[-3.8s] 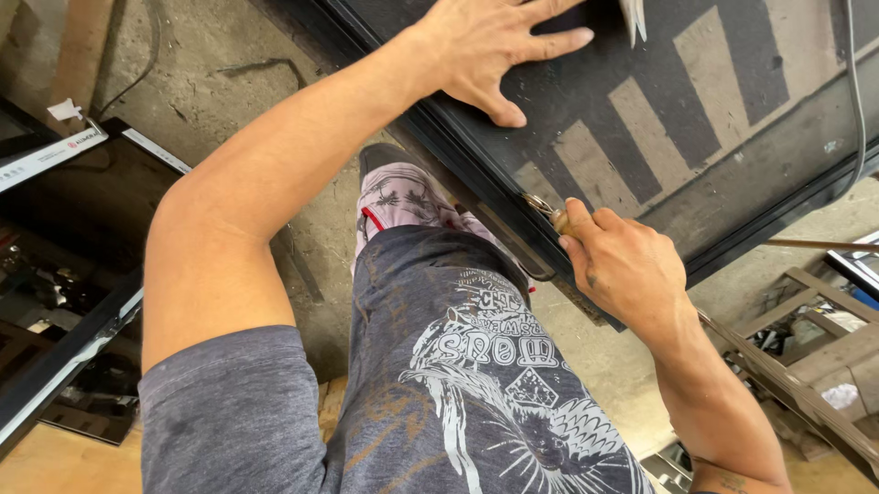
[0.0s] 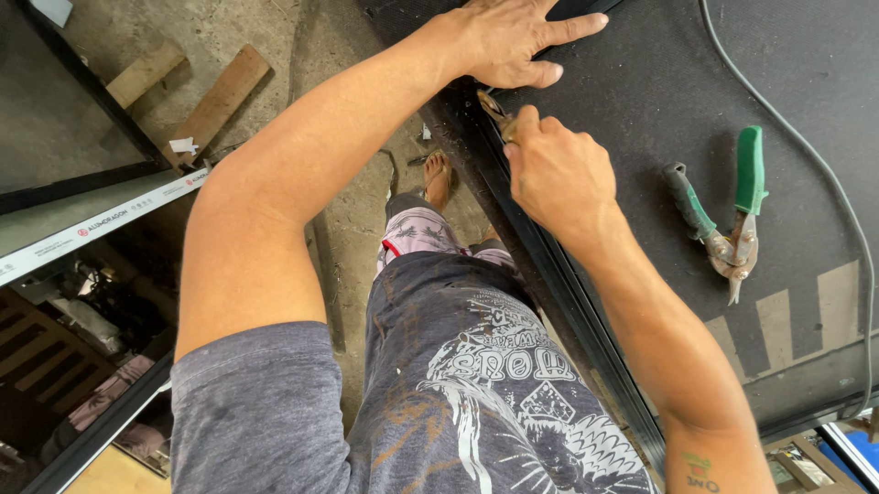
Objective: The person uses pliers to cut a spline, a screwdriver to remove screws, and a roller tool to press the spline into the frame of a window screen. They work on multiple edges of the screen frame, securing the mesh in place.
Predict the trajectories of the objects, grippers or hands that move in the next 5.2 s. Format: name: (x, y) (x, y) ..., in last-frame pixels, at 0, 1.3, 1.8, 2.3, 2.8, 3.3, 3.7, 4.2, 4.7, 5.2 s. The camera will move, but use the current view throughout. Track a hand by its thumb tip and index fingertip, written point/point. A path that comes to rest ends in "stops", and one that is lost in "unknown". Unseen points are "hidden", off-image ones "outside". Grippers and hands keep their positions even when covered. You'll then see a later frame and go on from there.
wooden-handled spline roller: (511, 130) (539, 179) (580, 282) (582, 313) stops
yellow and black screwdriver: hidden hidden hidden outside outside (682, 196) (471, 194) (460, 166) (443, 173) (453, 170)
right hand: (514, 150)/(534, 139) (545, 202)/(558, 191) (599, 297)/(608, 272) (790, 274)/(796, 269) unknown

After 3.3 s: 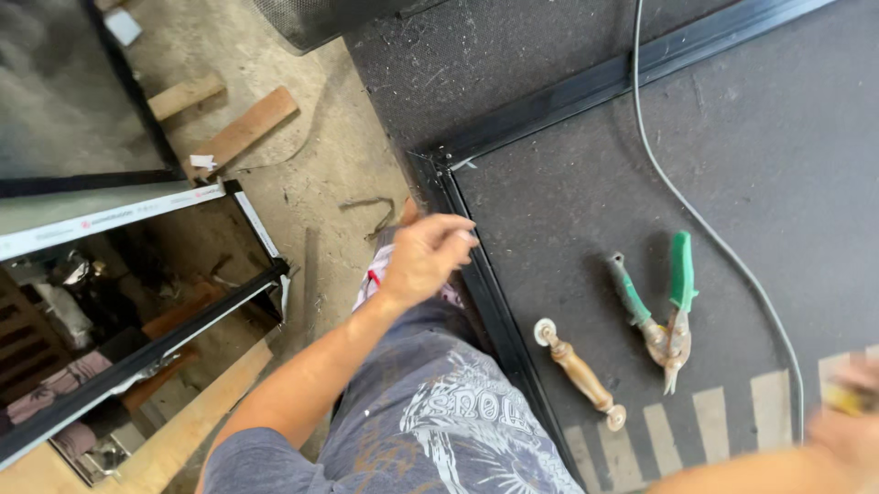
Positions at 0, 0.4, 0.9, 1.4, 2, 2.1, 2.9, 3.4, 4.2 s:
yellow and black screwdriver: (674, 297) (460, 243) (455, 214) (435, 216) (448, 215) (443, 213) (424, 189) (496, 219) (469, 204)
left hand: (460, 236)/(467, 226) (473, 240)/(493, 247) (473, 242)/(496, 242) (473, 244)/(497, 242) (473, 215)/(493, 213) (472, 215)/(492, 213) (481, 230)/(496, 232) (475, 260)/(474, 215) (492, 205)/(511, 209)

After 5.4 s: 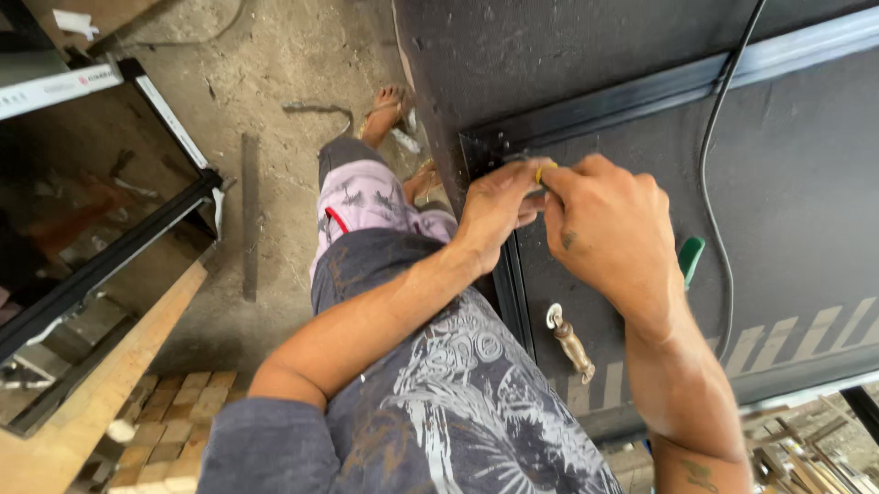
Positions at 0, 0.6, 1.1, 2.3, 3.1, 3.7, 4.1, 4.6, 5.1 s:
yellow and black screwdriver: (545, 178) (537, 180) (549, 186) (536, 188) (559, 204) (528, 177) (566, 218) (666, 387) (485, 475)
gray rubber spline cord: (709, 206) (709, 206) (709, 206) (709, 206) (709, 206) (709, 206) (709, 206) (709, 206) (675, 258)
left hand: (536, 166)/(552, 169) (527, 164)/(544, 162) (524, 167)/(547, 163) (518, 163)/(546, 162) (522, 169)/(544, 168) (524, 167)/(547, 179) (542, 183)/(560, 186) (706, 261)/(719, 252) (687, 354)/(695, 350)
right hand: (558, 199)/(550, 173) (547, 193)/(543, 173) (552, 206)/(550, 189) (538, 204)/(542, 193) (554, 212)/(550, 191) (539, 202)/(547, 193) (561, 223)/(561, 202) (654, 385)/(662, 365) (479, 470)/(481, 468)

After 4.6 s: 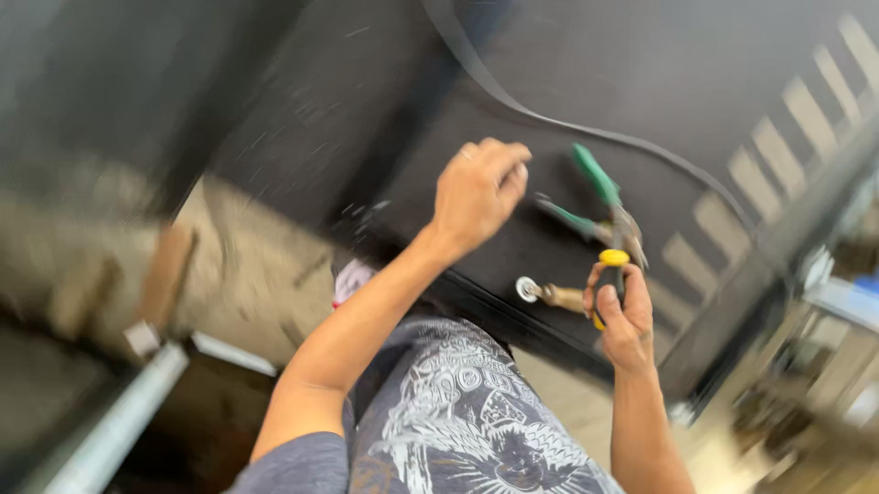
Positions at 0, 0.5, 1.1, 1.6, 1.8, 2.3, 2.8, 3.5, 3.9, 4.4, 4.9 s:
yellow and black screwdriver: (610, 281) (592, 456) (671, 417) (680, 405) (684, 394) (735, 394) (665, 376) (657, 379) (685, 371) (682, 371) (662, 387)
gray rubber spline cord: (625, 140) (667, 196) (712, 348) (765, 322) (731, 309) (594, 278) (578, 316) (571, 314) (567, 310) (574, 309) (567, 311)
left hand: (527, 178)/(530, 164) (683, 223)/(685, 215) (744, 315)/(762, 312) (725, 285)/(743, 268) (690, 301)/(703, 282) (623, 377)/(629, 371) (612, 352)/(625, 349) (624, 352)/(635, 348) stops
right hand: (595, 287)/(597, 266) (579, 455)/(583, 451) (659, 410)/(658, 410) (676, 404)/(694, 392) (666, 387)/(688, 377) (726, 409)/(753, 398) (664, 386)/(682, 364) (641, 387)/(666, 370) (676, 381)/(703, 362) (674, 375)/(698, 364) (642, 389)/(680, 390)

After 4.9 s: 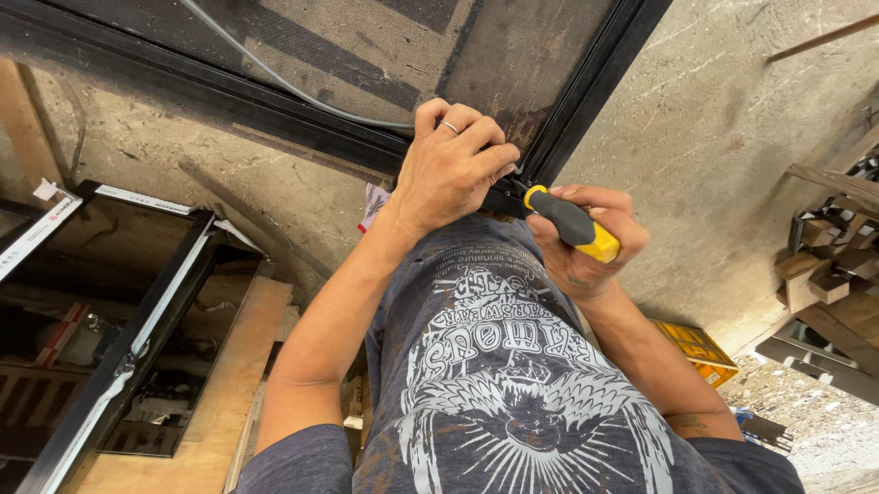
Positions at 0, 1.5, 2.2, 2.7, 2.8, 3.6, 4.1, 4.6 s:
yellow and black screwdriver: (560, 217) (589, 167) (626, 154) (593, 173) (608, 151) (641, 256) (649, 258) (604, 262)
gray rubber spline cord: (275, 75) (325, 84) (323, 72) (323, 68) (337, 63) (303, 51) (302, 34) (284, 19)
left hand: (513, 165)/(511, 158) (523, 186)/(526, 183) (524, 198)/(529, 192) (534, 188)/(537, 187) (532, 189)/(539, 187) (535, 220)/(558, 214) (545, 218)/(563, 213) (541, 221)/(555, 215)
right hand: (526, 224)/(591, 218) (565, 144)/(599, 140) (630, 122)/(641, 135) (566, 141)/(591, 144) (569, 135)/(592, 136) (689, 255)/(686, 257) (682, 251)/(689, 260) (604, 231)/(625, 244)

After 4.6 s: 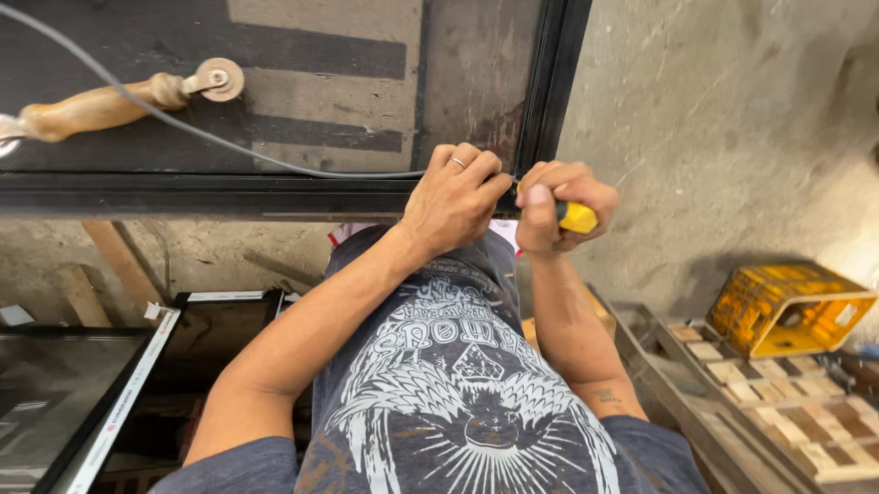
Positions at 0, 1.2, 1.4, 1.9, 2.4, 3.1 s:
yellow and black screwdriver: (560, 211) (563, 231) (618, 225) (599, 210) (572, 210) (509, 20)
gray rubber spline cord: (185, 126) (201, 146) (197, 136) (203, 141) (186, 142) (224, 88)
left hand: (497, 193)/(505, 184) (497, 205)/(497, 197) (496, 206)/(496, 199) (469, 194)/(488, 180) (476, 206)/(486, 188) (484, 187)/(484, 181)
right hand: (548, 181)/(574, 185) (550, 201)/(578, 204) (626, 220)/(652, 222) (637, 189)/(649, 196) (563, 194)/(594, 196) (503, 55)/outside

